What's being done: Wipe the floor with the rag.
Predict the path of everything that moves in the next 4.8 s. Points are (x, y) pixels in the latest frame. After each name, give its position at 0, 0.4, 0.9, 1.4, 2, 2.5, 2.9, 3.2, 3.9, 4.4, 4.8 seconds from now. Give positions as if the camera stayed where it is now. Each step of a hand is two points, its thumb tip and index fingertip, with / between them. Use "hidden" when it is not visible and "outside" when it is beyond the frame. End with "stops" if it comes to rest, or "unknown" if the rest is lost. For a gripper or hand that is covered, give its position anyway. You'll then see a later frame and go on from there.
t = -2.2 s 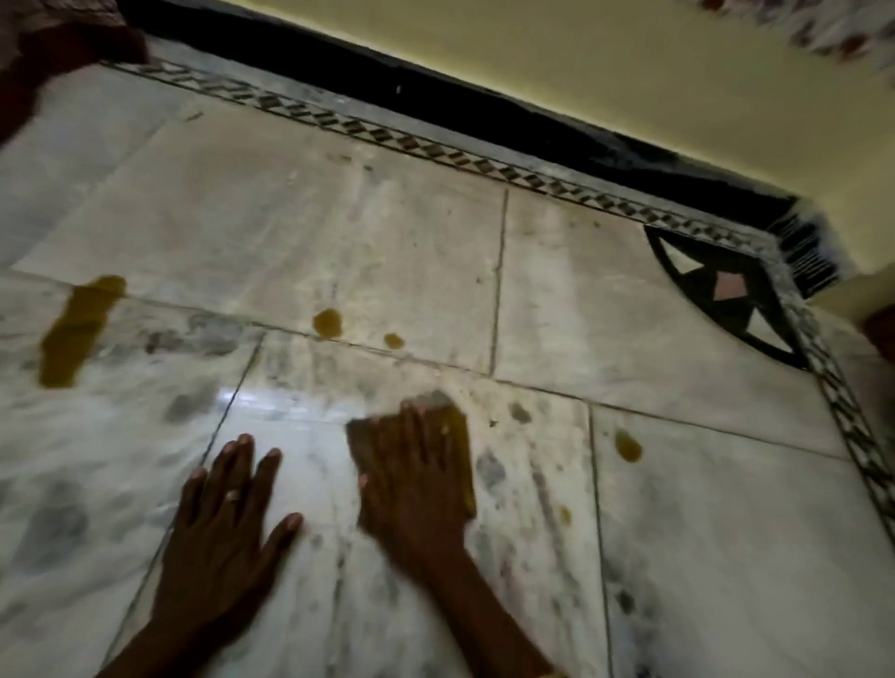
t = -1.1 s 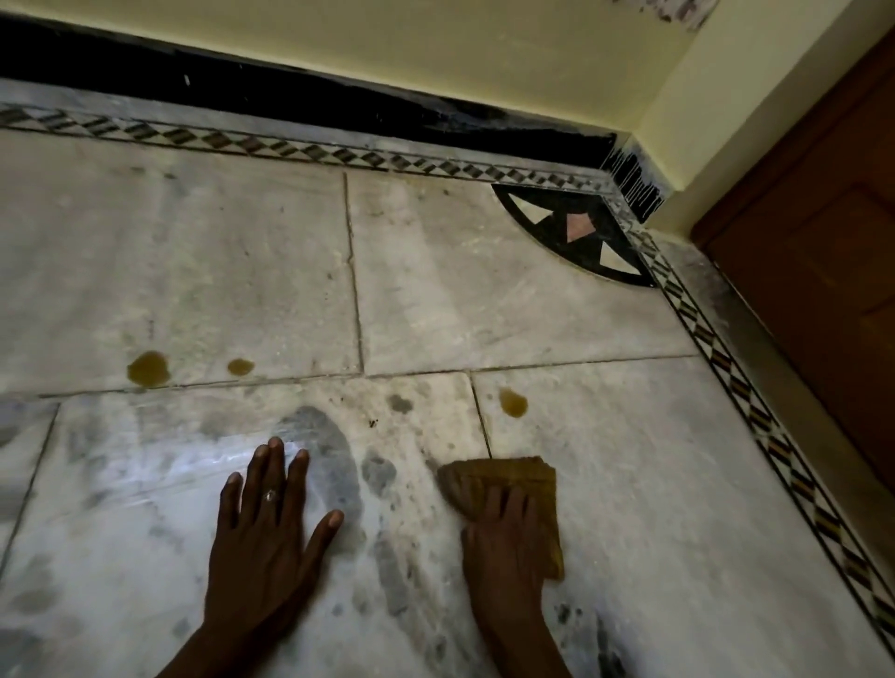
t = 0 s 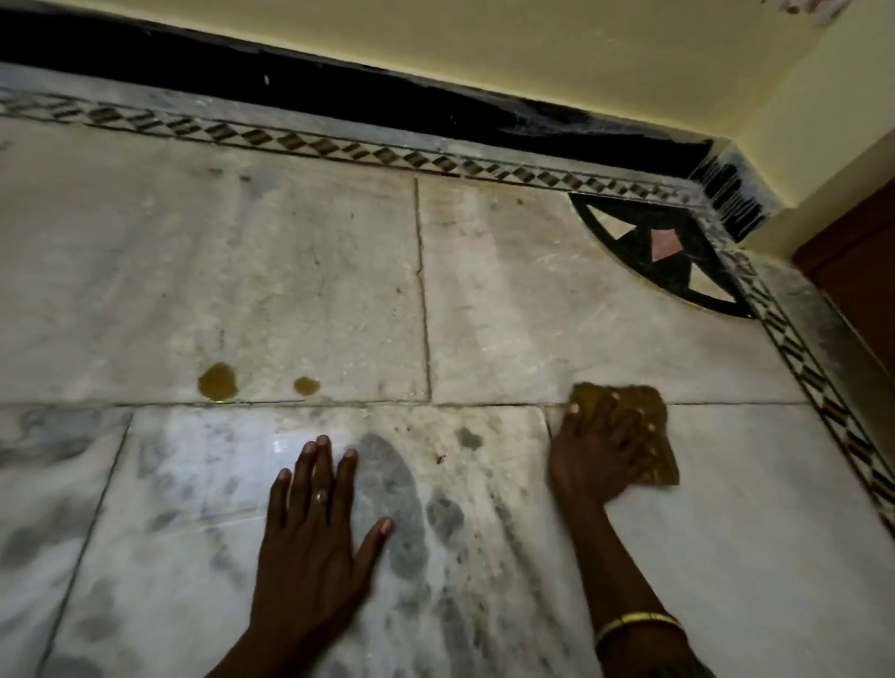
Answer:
folded mustard-brown rag: (621, 435) (499, 495) (333, 369) (388, 382) (220, 401) (10, 493) outside outside outside outside outside
left hand: (386, 514)/(346, 454) (323, 512)/(284, 454) (246, 509)/(198, 449) (186, 543)/(148, 479) outside outside outside outside outside outside outside
right hand: (567, 408)/(597, 410) (466, 535)/(484, 474) (284, 387)/(323, 348) (341, 382)/(387, 351) (176, 442)/(206, 384) outside outside outside outside outside outside

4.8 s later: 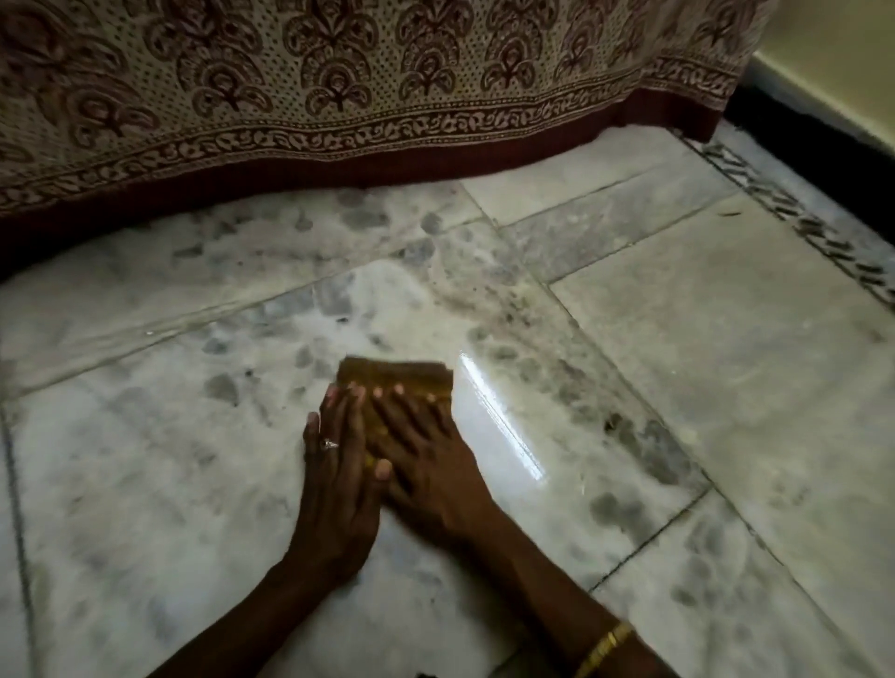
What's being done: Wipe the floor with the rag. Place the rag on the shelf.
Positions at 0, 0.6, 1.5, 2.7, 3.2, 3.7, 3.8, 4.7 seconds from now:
folded mustard-brown rag: (394, 412) (507, 301) (609, 537) (858, 518) outside outside outside hidden
left hand: (384, 446)/(363, 387) (416, 483)/(398, 420) (479, 488)/(465, 425) (660, 550)/(649, 484) (693, 608)/(647, 545) outside outside unknown
right hand: (377, 458)/(370, 412) (464, 317)/(479, 290) (585, 547)/(589, 520) (792, 519)/(838, 494) outside outside outside unknown

